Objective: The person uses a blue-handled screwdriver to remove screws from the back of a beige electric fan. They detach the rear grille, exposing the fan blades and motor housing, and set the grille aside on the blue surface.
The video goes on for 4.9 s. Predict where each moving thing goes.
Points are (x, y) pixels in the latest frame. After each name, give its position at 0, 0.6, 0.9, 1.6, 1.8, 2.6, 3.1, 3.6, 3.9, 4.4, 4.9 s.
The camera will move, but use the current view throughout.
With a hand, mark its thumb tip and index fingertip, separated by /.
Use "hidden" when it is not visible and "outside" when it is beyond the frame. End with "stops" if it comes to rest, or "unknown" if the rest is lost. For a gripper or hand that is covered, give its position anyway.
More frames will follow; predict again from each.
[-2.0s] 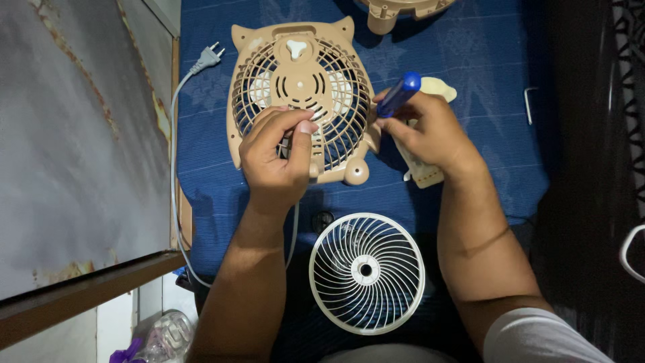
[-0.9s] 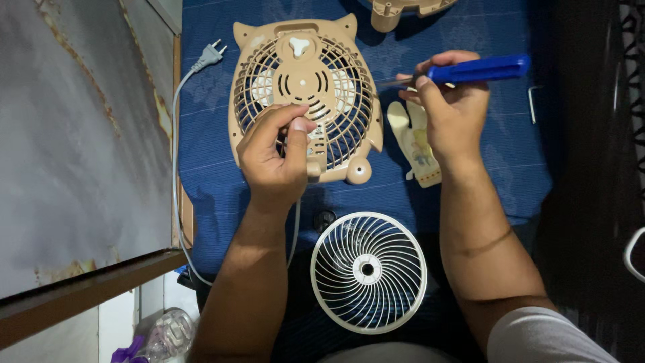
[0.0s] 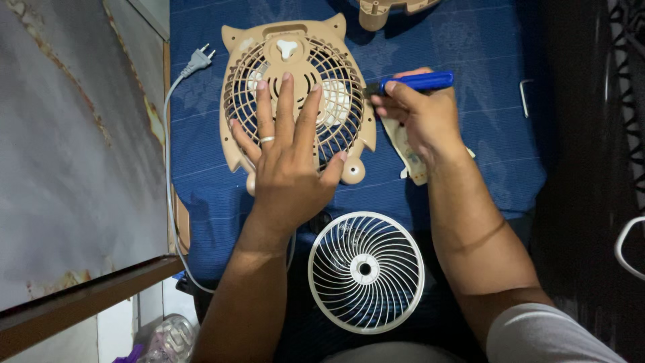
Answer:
blue-handled screwdriver: (408, 84) (457, 84) (439, 102) (393, 115) (428, 100) (409, 94) (409, 103) (404, 114) (464, 96) (426, 158) (387, 164)
left hand: (341, 155)/(317, 91) (337, 151)/(317, 96) (336, 150)/(317, 99) (334, 151)/(317, 103) (332, 150)/(317, 103) (317, 152)/(318, 97) (319, 152)/(318, 98) (324, 151)/(320, 99) (322, 144)/(315, 100) (249, 109)/(238, 83) (258, 106)/(238, 82)
right hand: (392, 84)/(398, 79) (433, 80)/(448, 80) (410, 103)/(427, 100) (366, 119)/(378, 106) (397, 99)/(407, 100) (384, 102)/(389, 98) (375, 109)/(384, 102) (377, 125)/(377, 106) (431, 97)/(435, 90) (401, 177)/(391, 154) (362, 174)/(349, 151)

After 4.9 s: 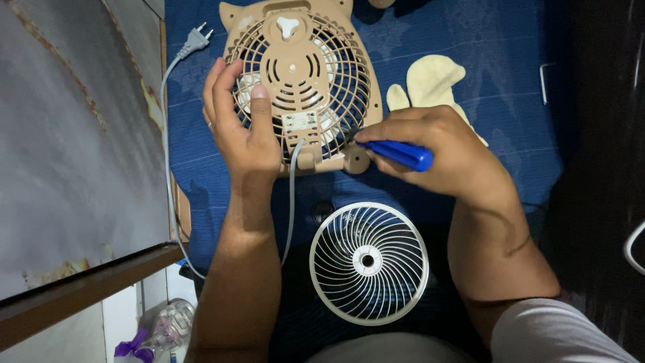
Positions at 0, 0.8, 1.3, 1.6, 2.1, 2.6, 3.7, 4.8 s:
blue-handled screwdriver: (396, 152) (383, 151) (405, 151) (385, 146) (403, 143) (427, 131) outside outside
left hand: (260, 90)/(239, 64) (261, 91)/(240, 65) (262, 90)/(239, 64) (263, 92)/(240, 65) (264, 91)/(240, 64) (269, 93)/(232, 59) (275, 97)/(236, 62) (276, 100)/(236, 64)
right hand: (369, 163)/(356, 139) (364, 162)/(356, 136) (377, 165)/(365, 138) (363, 161)/(352, 135) (375, 155)/(362, 127) (415, 153)/(401, 130) outside outside

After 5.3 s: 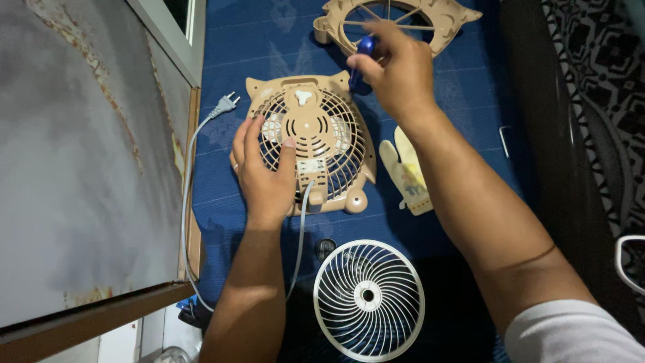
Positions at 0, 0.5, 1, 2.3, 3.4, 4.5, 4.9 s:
blue-handled screwdriver: (362, 65) (379, 65) (377, 56) (398, 139) (393, 139) (395, 143) (397, 143)
right hand: (344, 54)/(361, 17) (379, 52)/(386, 20) (358, 75)/(366, 65) (362, 164)/(374, 121) (370, 138)/(395, 119) (405, 140)/(411, 120) (396, 147)/(413, 132)

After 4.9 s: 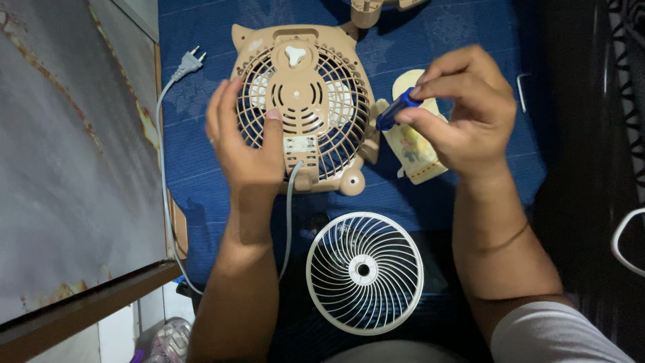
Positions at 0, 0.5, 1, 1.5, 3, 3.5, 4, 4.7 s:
left hand: (272, 113)/(238, 77) (390, 126)/(403, 53) (390, 126)/(401, 61) (381, 123)/(385, 93) (382, 126)/(378, 103) (389, 128)/(390, 59) (389, 124)/(398, 56) (393, 124)/(390, 88)
right hand: (397, 114)/(417, 95) (422, 91)/(415, 86) (394, 98)/(403, 76) (378, 104)/(404, 75) (363, 118)/(387, 70) (372, 129)/(397, 79) (374, 121)/(406, 50) (395, 99)/(402, 82)

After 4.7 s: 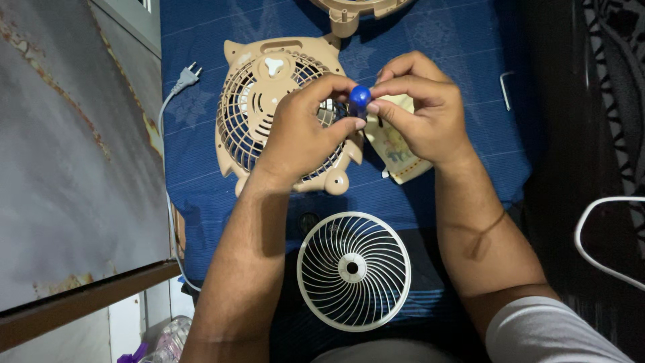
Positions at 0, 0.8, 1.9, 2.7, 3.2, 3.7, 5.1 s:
left hand: (363, 124)/(357, 90) (353, 120)/(350, 102) (355, 125)/(357, 117) (361, 127)/(354, 105) (349, 120)/(362, 84) (366, 129)/(352, 108) (364, 125)/(383, 77)
right hand: (358, 99)/(362, 84) (361, 106)/(365, 92) (372, 93)/(365, 85) (367, 97)/(365, 90) (378, 115)/(376, 101) (373, 104)/(372, 96) (364, 140)/(359, 122)

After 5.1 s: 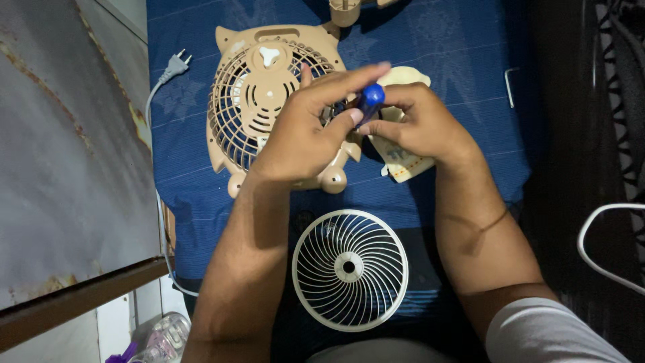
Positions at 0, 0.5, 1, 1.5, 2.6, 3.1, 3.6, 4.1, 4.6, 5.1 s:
blue-handled screwdriver: (368, 104) (364, 95) (334, 136) (326, 172) (338, 171) (382, 136) (359, 152) (426, 60) (380, 93) (374, 103)
left hand: (365, 119)/(386, 68) (364, 122)/(352, 59) (296, 134)/(301, 95) (300, 134)/(302, 96) (270, 138)/(289, 105) (273, 148)/(276, 93) (261, 147)/(268, 88) (287, 147)/(274, 97) (278, 134)/(279, 99) (220, 126)/(214, 96)
right hand: (363, 134)/(357, 115) (359, 119)/(364, 90) (335, 165)/(331, 136) (331, 189)/(324, 170) (335, 188)/(327, 172) (328, 146)/(332, 130) (314, 151)/(318, 135) (370, 93)/(384, 76) (341, 122)/(351, 101) (356, 135)/(354, 122)

